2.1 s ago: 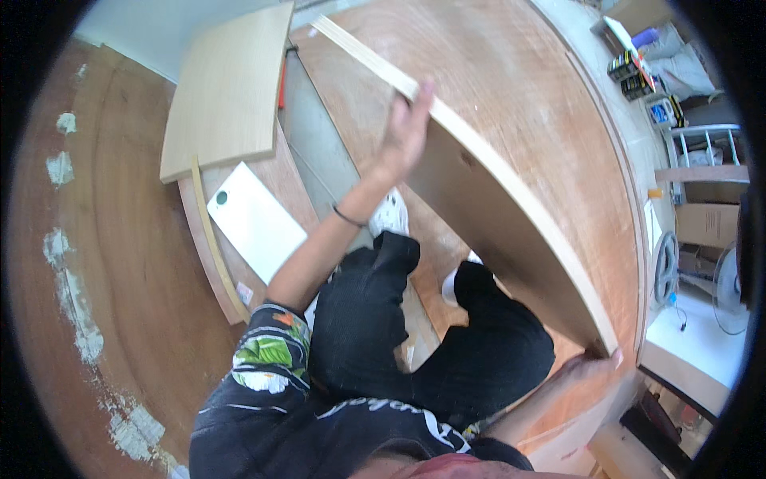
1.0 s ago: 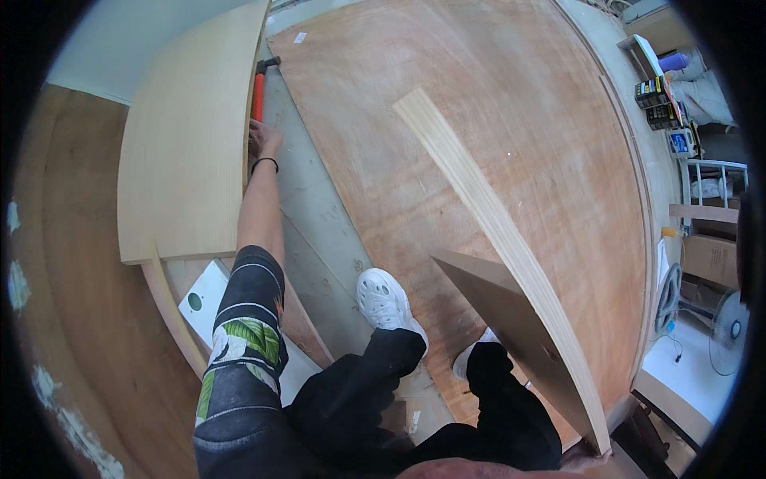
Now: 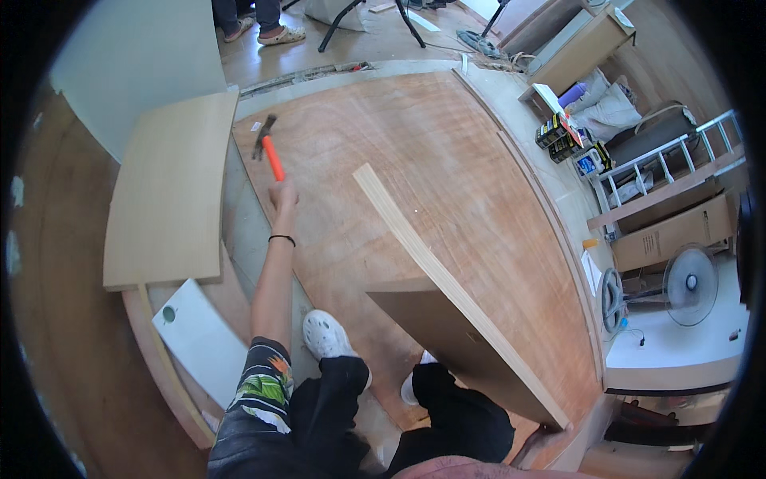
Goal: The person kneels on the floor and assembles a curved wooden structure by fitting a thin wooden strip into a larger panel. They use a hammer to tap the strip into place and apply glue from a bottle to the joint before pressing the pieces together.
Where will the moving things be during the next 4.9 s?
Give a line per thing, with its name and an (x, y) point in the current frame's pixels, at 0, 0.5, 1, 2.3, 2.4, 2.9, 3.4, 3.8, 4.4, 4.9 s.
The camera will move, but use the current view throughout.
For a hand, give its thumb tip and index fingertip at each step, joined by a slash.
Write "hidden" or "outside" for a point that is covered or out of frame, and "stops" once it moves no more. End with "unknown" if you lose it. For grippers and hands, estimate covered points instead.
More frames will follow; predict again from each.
wooden panel with edge strip: (461, 339) (468, 373) (479, 371) (461, 391) (461, 391) (462, 393) (487, 388) (476, 374) (469, 369) (458, 353)
claw hammer with orange handle: (273, 159) (217, 21) (688, 305) (596, 393) (605, 404) outside outside outside (563, 469) (557, 463)
left hand: (286, 174)/(289, 185) (220, 64)/(206, 88) (625, 279)/(600, 280) (556, 374)/(544, 364) (568, 390)/(556, 377) (458, 406)/(477, 371) (489, 388)/(510, 371) (508, 380)/(493, 354) (519, 371)/(507, 343) (517, 358)/(508, 327)
right hand: (571, 428)/(566, 412) (555, 395)/(551, 391) (548, 373)/(546, 370) (588, 344)/(605, 330) (595, 341)/(609, 334) (535, 454)/(542, 448) (502, 465)/(502, 456) (521, 457)/(537, 443) (530, 442)/(551, 428) (528, 438)/(550, 422)

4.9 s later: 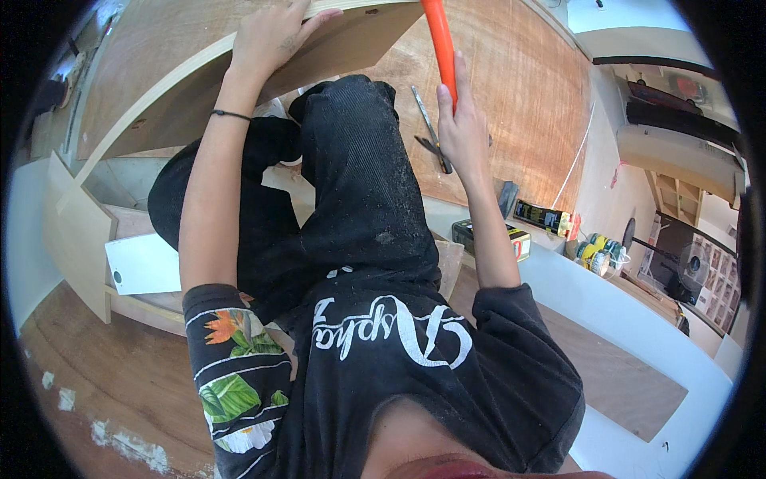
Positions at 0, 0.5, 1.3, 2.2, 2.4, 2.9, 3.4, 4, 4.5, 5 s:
claw hammer with orange handle: (446, 69) (440, 53) (398, 52) (384, 40) (405, 34) (418, 28) (400, 23) (357, 42) (447, 106) (462, 183)
left hand: (326, 19)/(297, 9) outside/(299, 3) (220, 52)/(213, 27) (197, 43)/(184, 35) (195, 40)/(184, 34) (197, 35)/(187, 29) (200, 34)/(189, 30) (200, 33)/(190, 29) (249, 1)/outside outside
right hand: (443, 88)/(462, 56) (433, 77)/(450, 38) (402, 75)/(416, 34) (389, 65)/(401, 25) (408, 56)/(422, 17) (414, 53)/(425, 14) (395, 47)/(408, 7) (357, 60)/(361, 16) (418, 122)/(430, 119) (459, 153)/(442, 158)

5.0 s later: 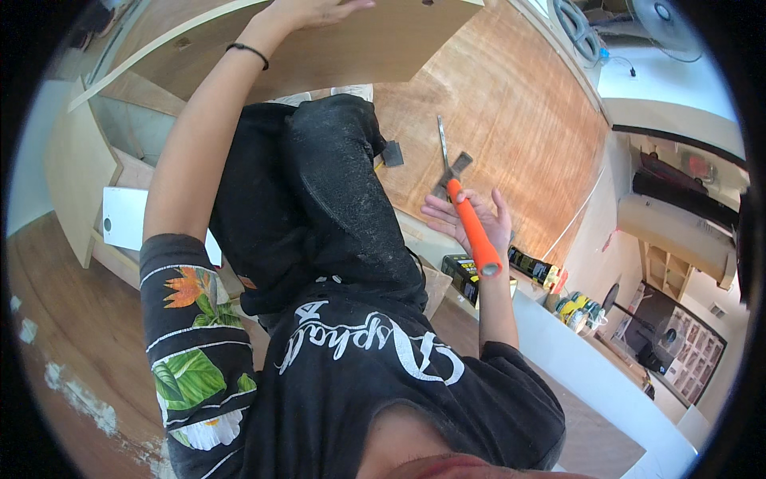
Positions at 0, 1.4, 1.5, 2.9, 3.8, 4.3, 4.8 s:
wooden panel with edge strip: (305, 54) (322, 36) stops
claw hammer with orange handle: (468, 218) (441, 151) (440, 148) (429, 22) (400, 9) (388, 3) outside
left hand: outside (332, 25)/outside (332, 23)/outside outside outside outside outside/(176, 20)
right hand: (471, 190)/(454, 191) (432, 149)/(441, 142) (430, 146)/(439, 139) outside/(424, 18) outside/(397, 8) outside/(384, 0) outside

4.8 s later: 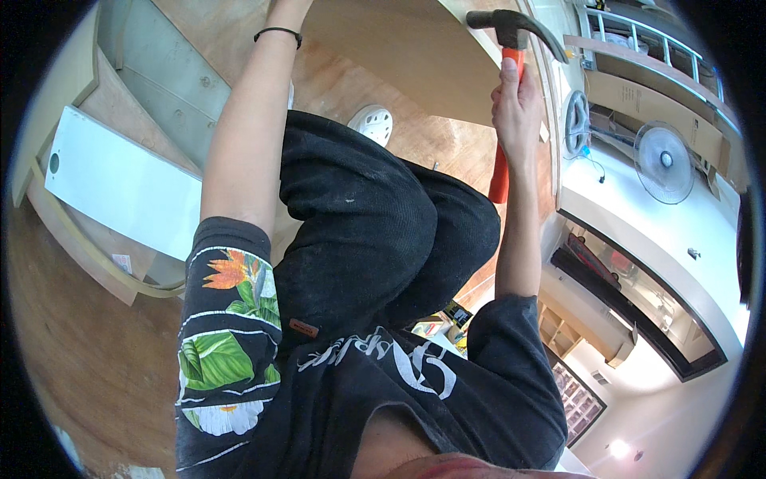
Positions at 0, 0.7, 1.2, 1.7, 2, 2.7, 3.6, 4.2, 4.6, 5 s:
wooden panel with edge strip: (413, 54) (397, 55) (398, 53) (399, 47) (392, 43) (381, 36) stops
claw hammer with orange handle: (511, 84) (499, 62) (494, 40) (485, 15) (470, 7) outside outside outside outside outside
right hand: (509, 58)/(500, 77) (490, 37)/(485, 62) (485, 14)/(481, 37) outside/(467, 15) outside/(459, 4) outside outside outside outside outside

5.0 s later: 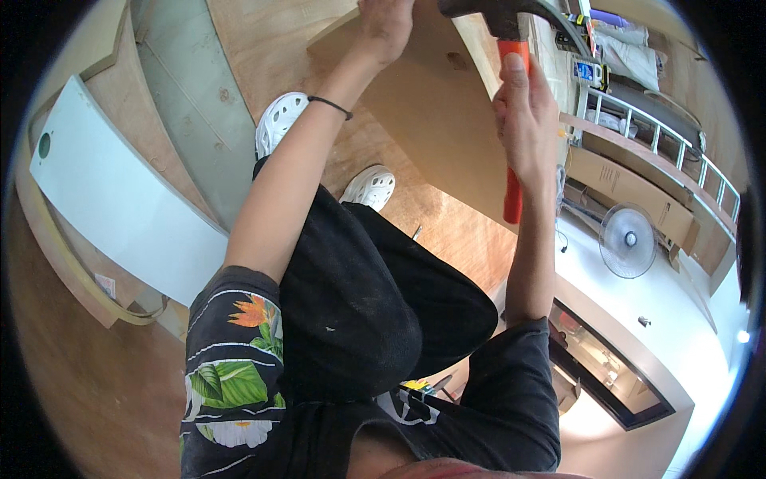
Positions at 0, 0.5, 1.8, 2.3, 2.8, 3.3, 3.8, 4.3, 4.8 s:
wooden panel with edge strip: (427, 114) (441, 117) (446, 140) (445, 134) (444, 134) (438, 132) (445, 140) stops
claw hammer with orange handle: (515, 84) (521, 205) (519, 210) (520, 234) (523, 248) (524, 263) (522, 273) (514, 273) (514, 277)
left hand: outside outside (489, 81)/(467, 76) (476, 73)/(454, 62) (472, 68)/(450, 58) (461, 59)/(442, 49) (472, 66)/(449, 54) stops
right hand: (512, 52)/(500, 70) (526, 194)/(505, 201) (530, 197)/(510, 200) (532, 218)/(512, 220) (537, 235)/(516, 235) (538, 249)/(519, 250) (533, 262)/(514, 262) (525, 264)/(505, 268) (526, 265)/(508, 267)

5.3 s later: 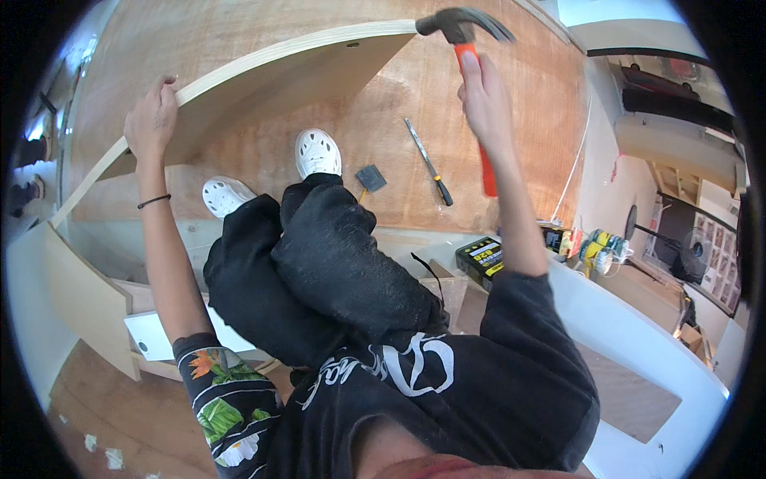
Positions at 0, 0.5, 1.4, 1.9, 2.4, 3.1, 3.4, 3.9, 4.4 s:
wooden panel with edge strip: (257, 93) (261, 67) (257, 59) (245, 76) (264, 75) (254, 80) (256, 79) (254, 77) (237, 80)
claw hammer with orange handle: (473, 78) (403, 212) (397, 190) (404, 186) outside outside outside (284, 3) (395, 163)
left hand: (162, 88)/(167, 83) (200, 74)/(175, 65) (195, 32)/(180, 43) (193, 9)/(186, 27) outside/(212, 3) (217, 2)/(215, 7) (217, 2)/(216, 7) outside/(219, 7) (225, 33)/(214, 30)
right hand: (465, 54)/(461, 76) (395, 199)/(400, 200) (388, 184)/(399, 179) (390, 166)/(401, 159) outside outside outside outside (377, 159)/(384, 147)

